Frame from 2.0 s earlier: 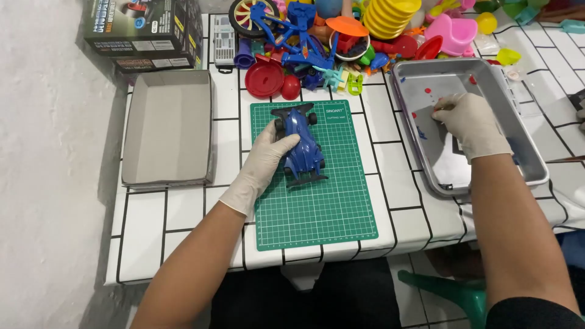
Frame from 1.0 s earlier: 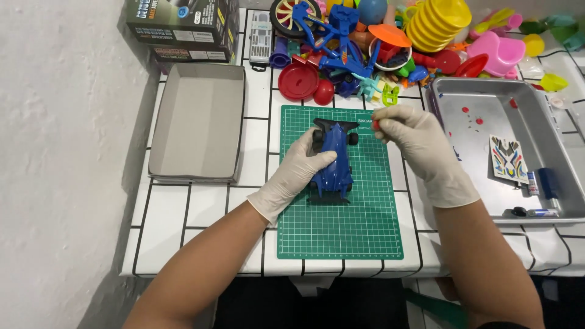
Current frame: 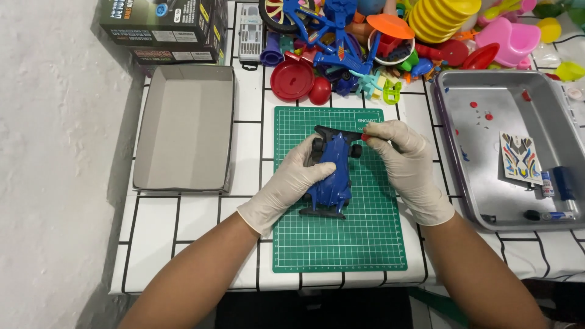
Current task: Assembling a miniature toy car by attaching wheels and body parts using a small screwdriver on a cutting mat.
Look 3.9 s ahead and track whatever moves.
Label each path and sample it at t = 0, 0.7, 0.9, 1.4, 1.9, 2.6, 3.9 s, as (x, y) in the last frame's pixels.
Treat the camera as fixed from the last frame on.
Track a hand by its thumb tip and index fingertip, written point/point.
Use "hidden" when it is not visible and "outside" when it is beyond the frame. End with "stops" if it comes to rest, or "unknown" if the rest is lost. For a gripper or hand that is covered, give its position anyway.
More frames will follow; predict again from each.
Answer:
small red roller wheel: (365, 136) (362, 136) (363, 137) (362, 138) (362, 138) (361, 133) (357, 127)
left hand: (342, 169)/(340, 145) (343, 169)/(340, 137) (342, 169)/(340, 137) (342, 171)/(340, 136) (341, 170)/(339, 134) (341, 168)/(338, 132) (332, 159)/(334, 139)
right hand: (363, 140)/(366, 127) (361, 139)/(363, 129) (361, 141)/(365, 127) (361, 143)/(367, 131) (363, 143)/(366, 128) (402, 121)/(408, 102) (495, 130)/(501, 134)

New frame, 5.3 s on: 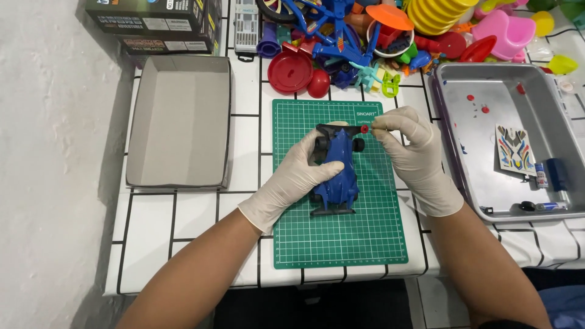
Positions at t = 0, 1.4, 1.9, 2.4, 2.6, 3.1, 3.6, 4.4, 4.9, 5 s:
small red roller wheel: (364, 130) (364, 129) (365, 129) (366, 130) (366, 130) (367, 131) (368, 132) (373, 136) (377, 144) (378, 146)
small red roller wheel: (485, 110) (485, 110) (485, 110) (485, 110) (485, 110) (485, 110) (485, 110) (483, 109) (408, 111) (380, 121)
tiny silver screw: (371, 126) (367, 129) (366, 129) (366, 130) (367, 130) (368, 130) (369, 131) (373, 136) (377, 143) (378, 145)
right hand: (369, 128)/(373, 125) (368, 127)/(370, 127) (369, 128)/(370, 128) (370, 132)/(376, 122) (373, 130)/(373, 125) (370, 130)/(370, 129) (377, 133)/(378, 126) (485, 111)/(487, 111) (409, 116)/(409, 100) (380, 125)/(377, 115)

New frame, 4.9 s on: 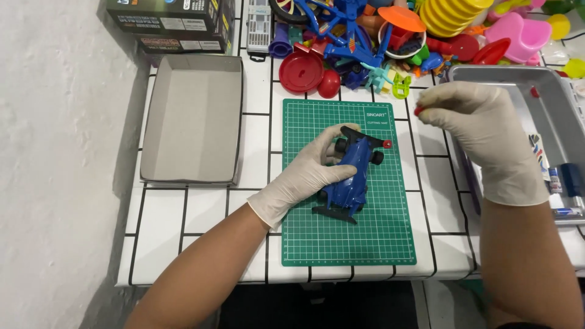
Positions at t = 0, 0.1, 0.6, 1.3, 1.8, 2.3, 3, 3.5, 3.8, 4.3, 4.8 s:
small red roller wheel: (419, 111) (390, 122) (347, 134) (346, 134) (345, 138) (349, 139) (350, 141) (351, 142) (365, 129) (354, 134) (351, 135)
left hand: (356, 170)/(360, 130) (358, 171)/(362, 129) (362, 179)/(358, 129) stops
right hand: (419, 117)/(420, 101) (390, 126)/(388, 115) (347, 138)/(342, 126) (351, 138)/(343, 123) (356, 139)/(354, 119) (354, 144)/(353, 134) (358, 135)/(360, 129) (356, 146)/(353, 140) (368, 139)/(366, 130) (356, 136)/(351, 126) (355, 138)/(349, 124)

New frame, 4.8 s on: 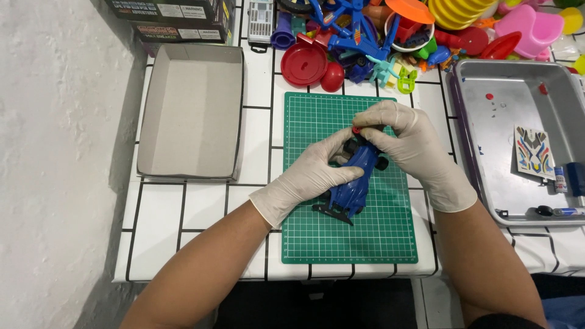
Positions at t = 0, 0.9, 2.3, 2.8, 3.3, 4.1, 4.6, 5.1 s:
tiny silver screw: hidden hidden (495, 116) (494, 104) (387, 119) (356, 126) (357, 124) hidden
left hand: (365, 176)/(365, 136) (366, 177)/(364, 133) (362, 168)/(367, 126) (362, 170)/(368, 127) (362, 171)/(367, 126) (365, 173)/(360, 126) stops
right hand: (359, 133)/(354, 118) (358, 135)/(353, 123) (503, 119)/(498, 118) (500, 102)/(496, 105) (393, 119)/(388, 118) (360, 126)/(359, 124) (360, 126)/(361, 123) (364, 125)/(361, 118)

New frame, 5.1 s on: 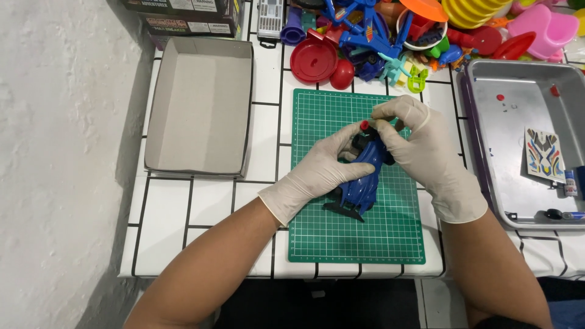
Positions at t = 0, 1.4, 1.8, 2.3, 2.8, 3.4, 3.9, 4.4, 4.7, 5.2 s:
blue toy car: (364, 173) (336, 137) (335, 138) (336, 138) (366, 176) stops
small red roller wheel: hidden (366, 95) (366, 97) (366, 99) (391, 140) hidden hidden hidden hidden hidden
small red roller wheel: (365, 125) (317, 88) (318, 89) (319, 90) (354, 128) stops
tiny silver screw: hidden (371, 133) (370, 134) (372, 125) (380, 126) (359, 129) stops
left hand: (375, 172)/(369, 123) (346, 125)/(331, 89) (343, 126)/(329, 90) (347, 129)/(333, 94) (378, 170)/(360, 134) stops
right hand: (375, 123)/(372, 117) (377, 137)/(370, 125) (373, 136)/(366, 128) (375, 126)/(372, 122) (378, 124)/(379, 121) (364, 128)/(363, 125) stops

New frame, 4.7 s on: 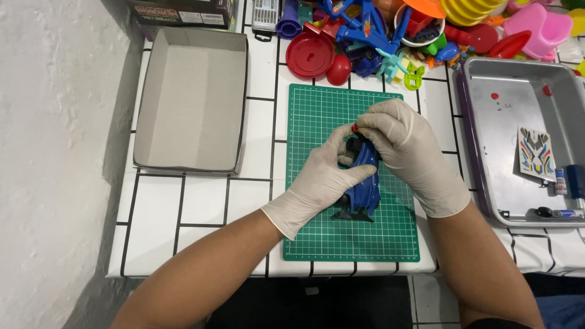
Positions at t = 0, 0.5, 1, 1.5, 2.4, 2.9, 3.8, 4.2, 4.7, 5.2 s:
blue toy car: (363, 175) (363, 175) (363, 175) (363, 174) (364, 174) (363, 174) (367, 175) (360, 155) (359, 152) (355, 139)
small red roller wheel: hidden hidden hidden hidden hidden hidden hidden (389, 110) (388, 109) (380, 94)
small red roller wheel: (355, 128) (355, 128) (355, 128) (354, 128) (356, 127) (355, 127) (361, 129) (339, 107) (339, 106) (329, 95)
small red roller wheel: (495, 96) (495, 96) (495, 96) (495, 96) (495, 96) (495, 96) (495, 96) (495, 96) (488, 97) (509, 67)
tiny silver screw: hidden hidden hidden hidden hidden hidden hidden (389, 109) (388, 108) (380, 93)
tiny silver screw: (356, 126) (357, 126) hidden hidden (356, 126) (358, 127) (361, 128) (340, 106) (339, 105) (329, 94)
left hand: (377, 169)/(359, 129) (377, 169)/(359, 129) (376, 169)/(359, 129) (377, 170)/(360, 129) (376, 169)/(360, 129) (376, 170)/(361, 130) (376, 172)/(366, 127) (365, 144)/(349, 108) (364, 144)/(350, 111) (357, 134)/(346, 107)
right hand: (361, 126)/(360, 122) (361, 128)/(363, 123) (361, 126)/(362, 122) (363, 127)/(361, 122) (366, 128)/(365, 117) (361, 128)/(362, 122) (388, 126)/(382, 122) (534, 90)/(532, 85) (488, 99)/(491, 101) (514, 67)/(511, 60)

